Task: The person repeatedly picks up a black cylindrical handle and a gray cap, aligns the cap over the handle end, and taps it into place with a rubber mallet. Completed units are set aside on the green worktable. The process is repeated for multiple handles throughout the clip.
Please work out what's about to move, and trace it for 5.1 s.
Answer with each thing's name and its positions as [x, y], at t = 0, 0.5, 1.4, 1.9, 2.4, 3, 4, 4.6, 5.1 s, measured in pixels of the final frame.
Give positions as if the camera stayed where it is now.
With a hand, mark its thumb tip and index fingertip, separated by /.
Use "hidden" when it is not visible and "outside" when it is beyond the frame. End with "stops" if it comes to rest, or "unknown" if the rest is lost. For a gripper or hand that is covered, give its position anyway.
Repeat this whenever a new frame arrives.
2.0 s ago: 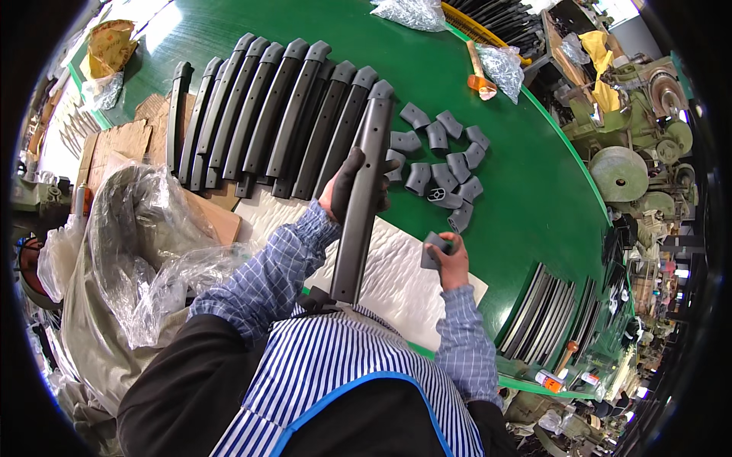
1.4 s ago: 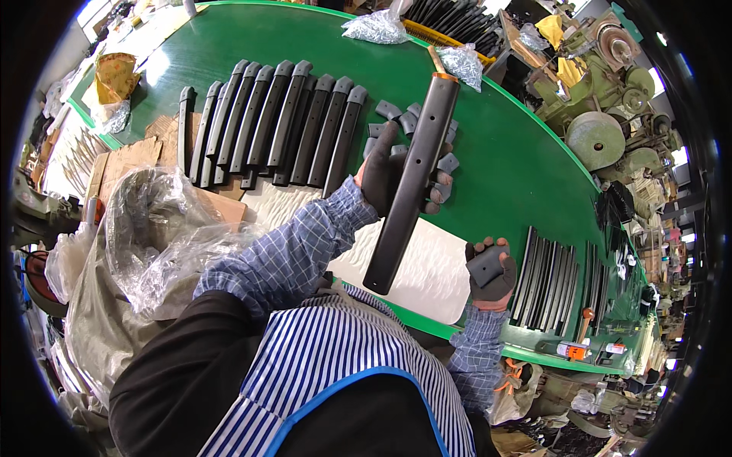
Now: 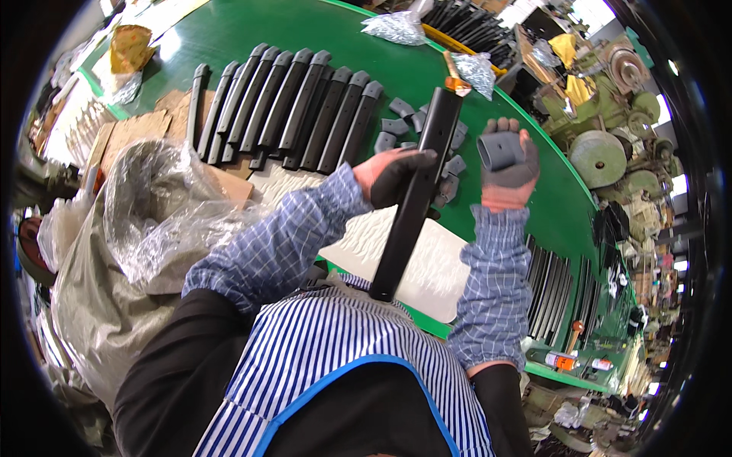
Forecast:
black metal tube: [419, 192] [430, 214] [417, 208] [369, 152] [311, 106] [304, 107] stops
black metal tube: hidden hidden hidden [527, 245] [518, 270] [417, 121] [405, 170] [424, 203] [417, 204]
gray plastic cap: [501, 151] [494, 135] [475, 158] [397, 78] [335, 64] [326, 61] stops
gray plastic cap: [449, 186] [449, 186] [449, 186] [449, 186] [449, 186] [444, 186] [406, 298] [512, 161] [473, 137]
left hand: [432, 153]/[445, 164] [452, 193]/[458, 190] [434, 195]/[441, 209] [388, 147]/[378, 119] [326, 110]/[321, 89] [377, 114]/[400, 122] [388, 106]/[431, 127] [428, 174]/[437, 188] [426, 196]/[434, 192]
right hand: [528, 135]/[521, 128] [510, 109]/[509, 101] [482, 135]/[483, 130] [422, 167]/[416, 167] [500, 291]/[515, 293] [439, 189]/[459, 181] [410, 306]/[414, 277] [539, 152]/[544, 151] [480, 112]/[484, 101]

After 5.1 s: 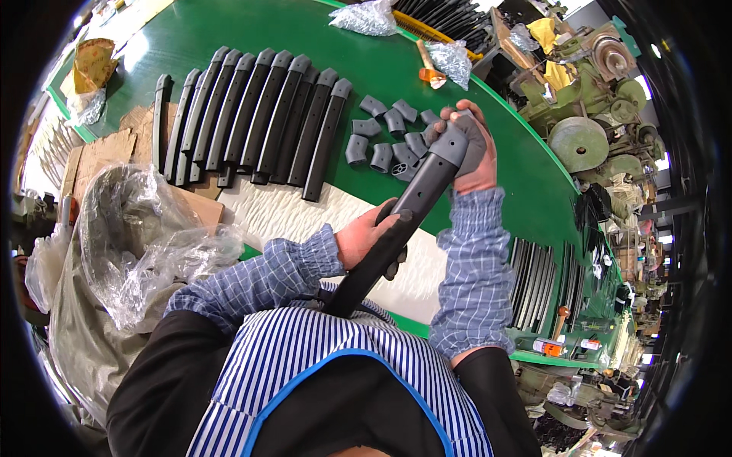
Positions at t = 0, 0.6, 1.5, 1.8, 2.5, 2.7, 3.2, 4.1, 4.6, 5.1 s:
black metal tube: [391, 234] [321, 130] [311, 121] stops
black metal tube: hidden [517, 257] [386, 216] [335, 162] [359, 171] [379, 192] [406, 234] [299, 114] [263, 112] [299, 127]
black metal tube: hidden hidden hidden hidden hidden hidden hidden [521, 262] [511, 271] [427, 207]
gray plastic cap: [451, 145] [329, 60] [332, 68] stops
gray plastic cap: [404, 170] [404, 170] [404, 170] [404, 174] [432, 235] [470, 194] [484, 138] [317, 51] [295, 61] [320, 72]
left hand: [401, 215]/[410, 205] [320, 129]/[331, 117] [405, 203]/[411, 200] [320, 126]/[352, 134] [343, 114]/[395, 123] [374, 139]/[418, 156] [408, 194]/[433, 231] [304, 108]/[303, 94] [267, 98]/[256, 84] [414, 220]/[421, 209]
right hand: [458, 121]/[463, 108] [452, 213]/[456, 208] [431, 199]/[446, 172] [402, 185]/[406, 165] [432, 216]/[434, 209] [491, 177]/[489, 172] [509, 122]/[516, 114] [461, 231]/[460, 227] [498, 288]/[510, 291] [434, 218]/[440, 194]

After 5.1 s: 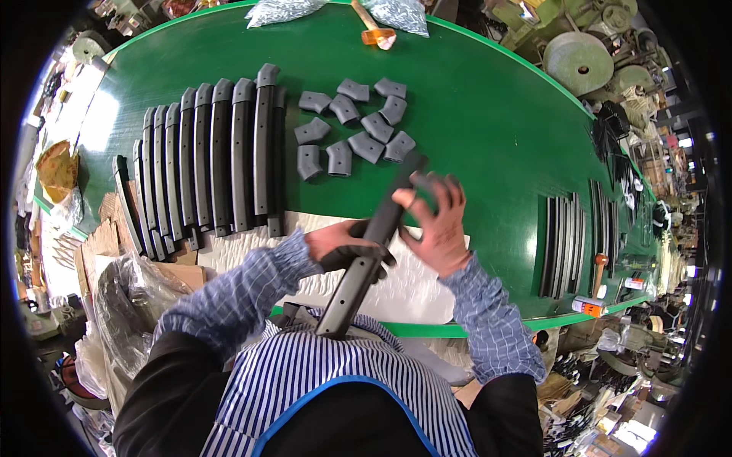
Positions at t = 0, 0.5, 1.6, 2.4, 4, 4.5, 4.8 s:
black metal tube: [372, 246] [349, 265] [336, 251] [363, 297] [190, 165] [214, 162] [214, 162]
black metal tube: hidden hidden hidden [530, 343] [544, 241] [360, 261] [232, 208]
gray plastic cap: [399, 146] [408, 163] [469, 232] [462, 116] [196, 98] [204, 95] [204, 95]
left hand: [379, 243]/[390, 220] [359, 276]/[351, 258] [307, 195]/[367, 187] [377, 280]/[401, 252] [183, 152]/[168, 148] [391, 237]/[399, 212] [234, 176]/[262, 171]
right hand: [412, 223]/[410, 196] [415, 174]/[406, 151] [488, 226]/[476, 192] [483, 87]/[500, 66] [542, 262]/[558, 260] [411, 213]/[408, 193] [347, 166]/[356, 145]

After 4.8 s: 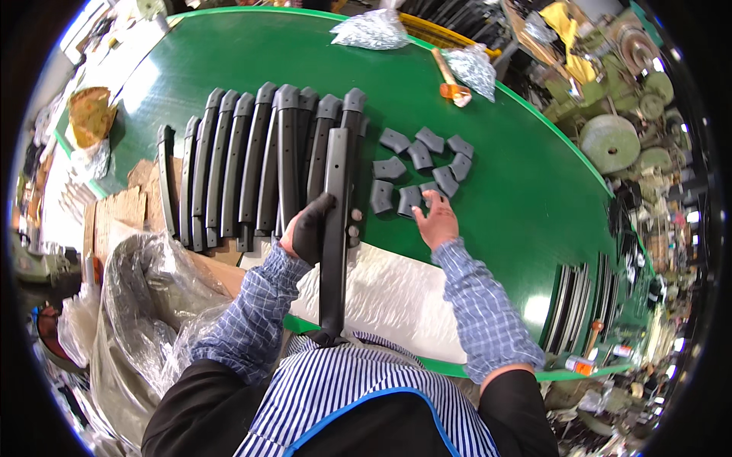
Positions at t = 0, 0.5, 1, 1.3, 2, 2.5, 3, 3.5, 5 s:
black metal tube: [334, 228] [317, 205] [404, 282] [431, 325] [415, 339] [399, 278] [267, 156] [297, 168] [297, 168]
black metal tube: hidden hidden hidden hidden hidden hidden [553, 305] [522, 280] [406, 296]
gray plastic cap: [409, 201] [448, 251] [518, 265] [539, 232] [489, 234] [444, 160] [287, 91] [315, 95] [315, 95]
gray plastic cap: [382, 197] [382, 197] [382, 197] [382, 197] [382, 197] [382, 197] [382, 197] [382, 197] [478, 250]
left hand: [327, 194]/[355, 198] [268, 149]/[345, 137] [406, 223]/[439, 215] [452, 308]/[464, 285] [430, 309]/[442, 300] [407, 244]/[407, 238] [267, 138]/[257, 125] [392, 224]/[395, 202] [410, 246]/[433, 244]
right hand: [415, 209]/[426, 192] [442, 247]/[447, 231] [544, 244]/[539, 235] [570, 219]/[577, 207] [502, 215]/[497, 197] [439, 199]/[431, 198] [531, 308]/[544, 306] [504, 295]/[514, 290] [477, 251]/[488, 232]

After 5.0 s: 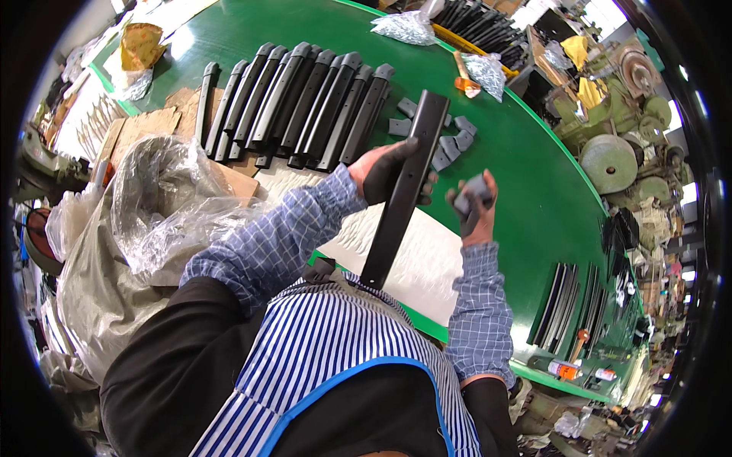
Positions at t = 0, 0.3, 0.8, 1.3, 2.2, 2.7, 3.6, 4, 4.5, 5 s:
black metal tube: [405, 189] [423, 211] [430, 226] [422, 228] [389, 140] [366, 149] hidden hidden [385, 144] [385, 144]
black metal tube: hidden hidden hidden hidden [547, 304] [547, 304] [384, 179] [377, 156] [413, 163] [428, 219]
gray plastic cap: [471, 194] [516, 159] [513, 162] [492, 163] [403, 87] [391, 100] [403, 99] stops
gray plastic cap: [400, 127] [400, 127] [400, 127] [400, 127] [400, 127] [400, 127] [400, 127] [425, 141] [468, 206] [511, 186]
gray plastic cap: [463, 141] [463, 141] [463, 141] [463, 141] [467, 137] [504, 247] stops
gray plastic cap: [440, 114] [440, 114] [440, 114] [440, 114] [453, 122] [513, 233] stops
gray plastic cap: [408, 107] [408, 107] [408, 107] [408, 107] [426, 116] [497, 216] stops
gray plastic cap: [429, 123] [429, 123] [429, 123] [429, 123] [436, 130] [477, 204] stops
left hand: [414, 138]/[432, 154] [438, 173]/[447, 186] [454, 209]/[462, 201] [445, 208]/[455, 214] [395, 145]/[384, 110] [371, 143]/[374, 118] [410, 144]/[420, 151] [350, 101]/[394, 110] [395, 110]/[439, 123] [441, 192]/[450, 206]
right hand: [471, 192]/[481, 181] [526, 149]/[541, 140] [531, 143]/[541, 133] [501, 141]/[509, 131] [417, 148]/[421, 129] [520, 248]/[533, 241] [452, 169]/[461, 150] [427, 158]/[419, 138] [496, 197]/[460, 188] [534, 175]/[533, 171]

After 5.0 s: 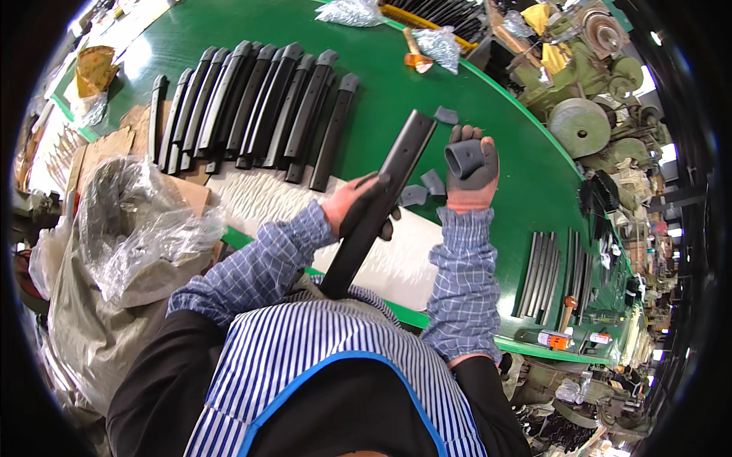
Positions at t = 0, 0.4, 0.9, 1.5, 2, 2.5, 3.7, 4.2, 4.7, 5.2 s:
black metal tube: [380, 203] [392, 221] [391, 222] [343, 153] [346, 129] stops
black metal tube: [526, 274] [526, 274] [526, 274] [526, 274] [515, 269] [369, 168] [353, 168] [368, 195] [373, 189] [370, 206]
gray plastic cap: [464, 158] [454, 133] [453, 145] [377, 90] [364, 82] stops
gray plastic cap: [471, 223] [471, 223] [471, 223] [471, 223] [471, 223] [467, 228] [437, 182] [443, 102] [427, 83] [416, 113]
left hand: [384, 174]/[398, 187] [400, 204]/[410, 199] [396, 205]/[406, 215] [362, 145]/[350, 127] [386, 168]/[398, 151] [361, 120]/[381, 126] [340, 105]/[373, 123] [368, 129]/[404, 152] [377, 125]/[411, 155] [385, 160]/[398, 182]
right hand: [489, 143]/[488, 139] [462, 108]/[469, 97] [461, 122]/[469, 113] [490, 231]/[497, 225] [506, 267]/[514, 273] [461, 242]/[469, 231] [471, 157]/[445, 151] [462, 84]/[462, 82] [440, 63]/[434, 62] [420, 90]/[422, 84]

